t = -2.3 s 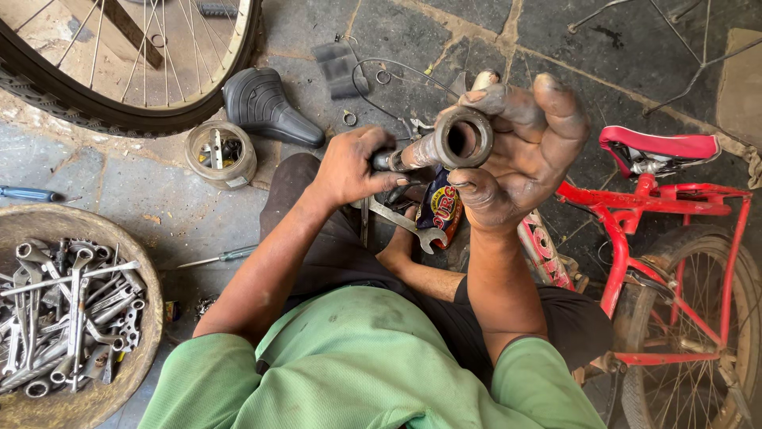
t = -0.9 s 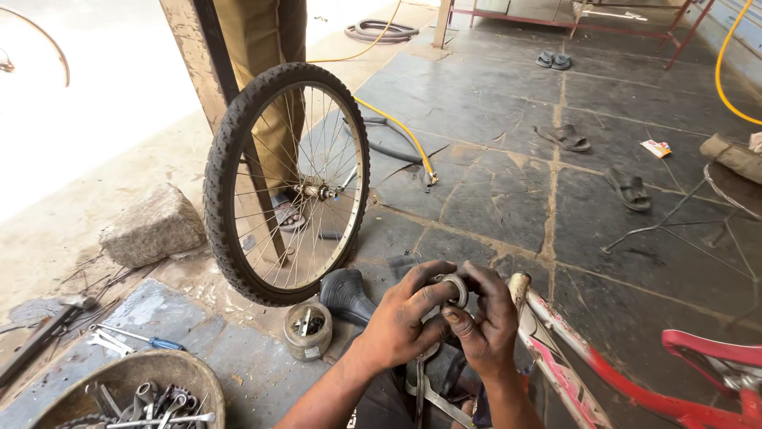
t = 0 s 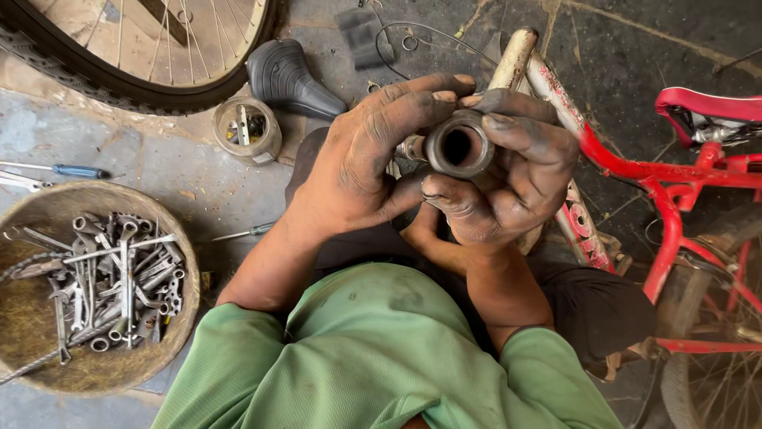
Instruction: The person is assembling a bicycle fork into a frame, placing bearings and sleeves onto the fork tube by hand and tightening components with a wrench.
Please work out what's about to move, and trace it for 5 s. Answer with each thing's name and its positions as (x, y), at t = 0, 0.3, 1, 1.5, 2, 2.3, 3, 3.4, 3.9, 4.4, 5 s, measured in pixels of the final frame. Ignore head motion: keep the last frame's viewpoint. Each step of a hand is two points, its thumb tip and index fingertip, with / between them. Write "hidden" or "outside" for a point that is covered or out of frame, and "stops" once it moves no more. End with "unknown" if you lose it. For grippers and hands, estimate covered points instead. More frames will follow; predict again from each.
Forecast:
left hand: (454, 176)/(443, 100) (457, 181)/(448, 102) (451, 184)/(443, 107) (448, 192)/(442, 107) (451, 188)/(435, 115) (451, 181)/(429, 114) (453, 178)/(440, 105) (453, 170)/(430, 103) (454, 163)/(441, 88) (455, 160)/(436, 79) (462, 174)/(441, 79)
right hand: (430, 190)/(510, 121) (437, 192)/(515, 128) (441, 190)/(502, 120) (442, 195)/(498, 126) (445, 194)/(496, 124) (432, 191)/(493, 110) (432, 183)/(484, 106) (427, 173)/(482, 100) (421, 170)/(478, 101) (426, 168)/(473, 91) (445, 193)/(484, 106)

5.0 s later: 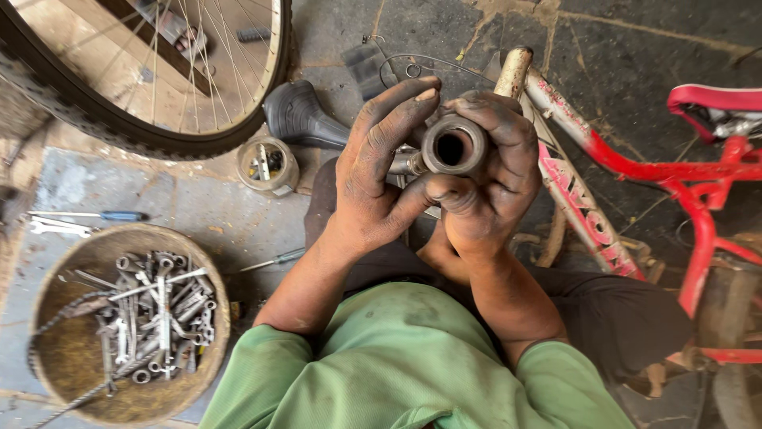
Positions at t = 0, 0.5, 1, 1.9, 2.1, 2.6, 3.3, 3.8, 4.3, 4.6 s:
black bicycle fork with steel steerer tube: (408, 162) (424, 165) (420, 170) (422, 188) (426, 185) (428, 189) (411, 180) (416, 181) (415, 189) (418, 189)
round threaded steel headset cup: (454, 147) (467, 165) (465, 170) (456, 174) (458, 174) (462, 180) (462, 174) (458, 180) stops
left hand: (455, 181)/(426, 96) (459, 191)/(431, 123) (454, 208)/(426, 124) (451, 204)/(423, 154) (449, 205)/(432, 149) (454, 219)/(435, 151) (451, 210)/(404, 136) (456, 203)/(423, 138) (451, 200)/(424, 133) (453, 206)/(432, 134)
right hand: (439, 199)/(471, 117) (457, 217)/(482, 127) (428, 214)/(491, 137) (423, 218)/(480, 130) (416, 213)/(478, 131) (428, 214)/(467, 133) (452, 226)/(491, 140) (450, 235)/(487, 145) (434, 240)/(484, 153) (442, 242)/(493, 156)

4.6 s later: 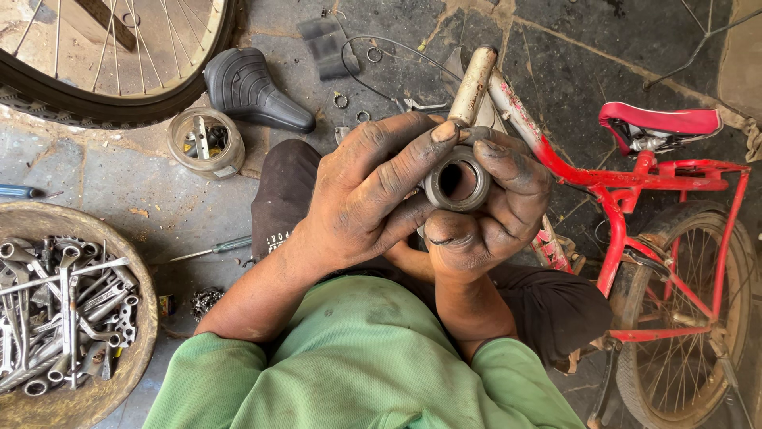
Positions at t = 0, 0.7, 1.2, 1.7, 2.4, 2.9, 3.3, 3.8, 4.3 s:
black bicycle fork with steel steerer tube: (421, 185) (419, 176) (406, 175) (407, 176) (420, 151) (413, 139) (402, 115) (414, 21) (340, 96)
round threaded steel headset cup: (457, 181) (454, 178) (458, 182) (450, 183) hidden hidden hidden (382, 166) (382, 166)
left hand: (451, 204)/(449, 130) (453, 202)/(431, 125) (450, 205)/(394, 112) (453, 200)/(406, 121) (440, 176)/(422, 115) (425, 158)/(412, 123) (384, 143)/(371, 103) (365, 110)/(346, 82) (395, 148)/(395, 149)
right hand: (441, 241)/(494, 156) (460, 246)/(507, 132) (426, 211)/(473, 127) (440, 228)/(491, 134) (431, 142)/(444, 120) (415, 161)/(414, 145) (412, 171)/(409, 164) (418, 155)/(421, 148) (465, 182)/(471, 169)

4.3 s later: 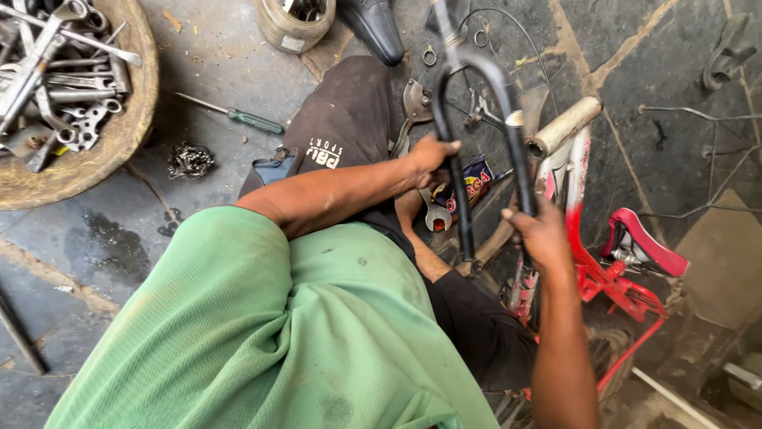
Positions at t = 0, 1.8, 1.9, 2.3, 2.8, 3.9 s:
black bicycle fork with steel steerer tube: (462, 62) (593, 175) (449, 79) (527, 51) (638, 150) (560, 97)
left hand: (460, 142)/(457, 143) (557, 134)/(554, 111) (495, 168)/(503, 172) (516, 193)/(511, 201) (610, 131)/(604, 103) (499, 199)/(498, 190)
right hand: (504, 212)/(514, 207) (547, 196)/(565, 182) (500, 206)/(518, 190) (515, 221)/(531, 202) (552, 199)/(578, 182) (493, 222)/(508, 204)

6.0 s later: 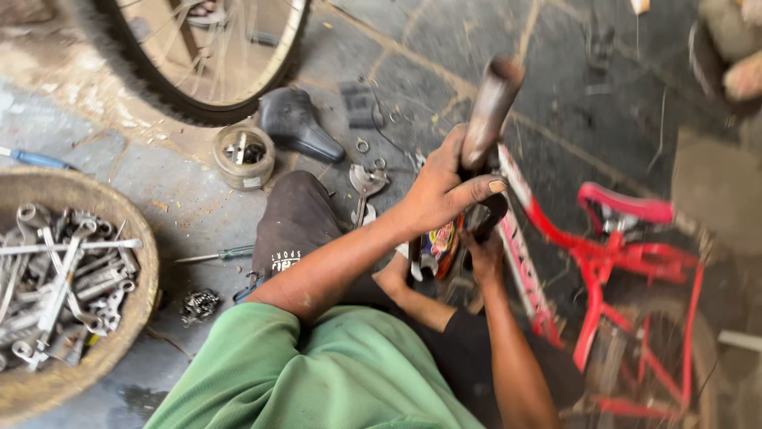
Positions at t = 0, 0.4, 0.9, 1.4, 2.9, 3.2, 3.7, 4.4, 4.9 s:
black bicycle fork with steel steerer tube: (479, 155) (390, 131) (386, 83) (377, 106) (451, 236) (354, 154) (404, 222) (416, 211) (478, 190)
round threaded steel headset cup: (417, 190) (417, 190) (417, 190) (417, 190) (417, 190) (417, 190) (420, 185) (423, 178) (571, 197)
left hand: (498, 186)/(483, 143) (408, 200)/(402, 204) (407, 155)/(393, 144) (417, 190)/(421, 196) (470, 255)/(481, 209) (325, 154)/(326, 133) (423, 232)/(426, 216) (448, 244)/(447, 214) (515, 237)/(507, 177)
right hand: (460, 230)/(468, 234) (444, 213)/(462, 189) (456, 168)/(469, 151) (452, 198)/(469, 178) (415, 238)/(433, 212) (438, 223)/(444, 203) (412, 206)/(424, 192) (414, 182)/(425, 174) (567, 207)/(608, 165)

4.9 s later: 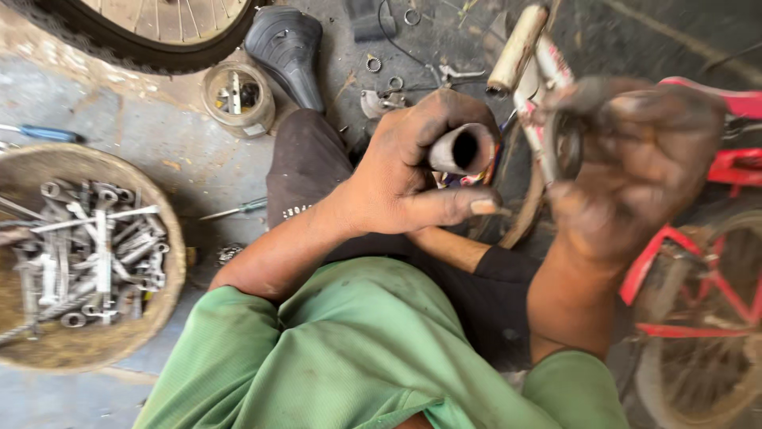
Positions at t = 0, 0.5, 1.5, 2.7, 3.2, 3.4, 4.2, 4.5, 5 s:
black bicycle fork with steel steerer tube: (443, 153) (430, 178) (413, 170) (420, 173) (425, 173) (423, 171) (419, 177) (421, 174) (434, 176)
round threaded steel headset cup: (564, 148) (466, 178) (444, 176) (451, 172) (449, 176) (454, 169) (453, 179) (457, 177) (462, 181)
left hand: (487, 211)/(482, 129) (454, 273)/(474, 136) (412, 198)/(463, 162) (407, 212)/(475, 159) (424, 206)/(480, 158) (425, 207)/(482, 149) (415, 222)/(475, 153) (419, 213)/(478, 157) (440, 190)/(475, 172)
right hand: (555, 165)/(615, 101) (480, 229)/(610, 47) (458, 233)/(456, 124) (434, 232)/(460, 123) (446, 234)/(449, 119) (435, 230)/(450, 118) (454, 239)/(451, 128) (449, 236)/(459, 128) (425, 223)/(479, 125)

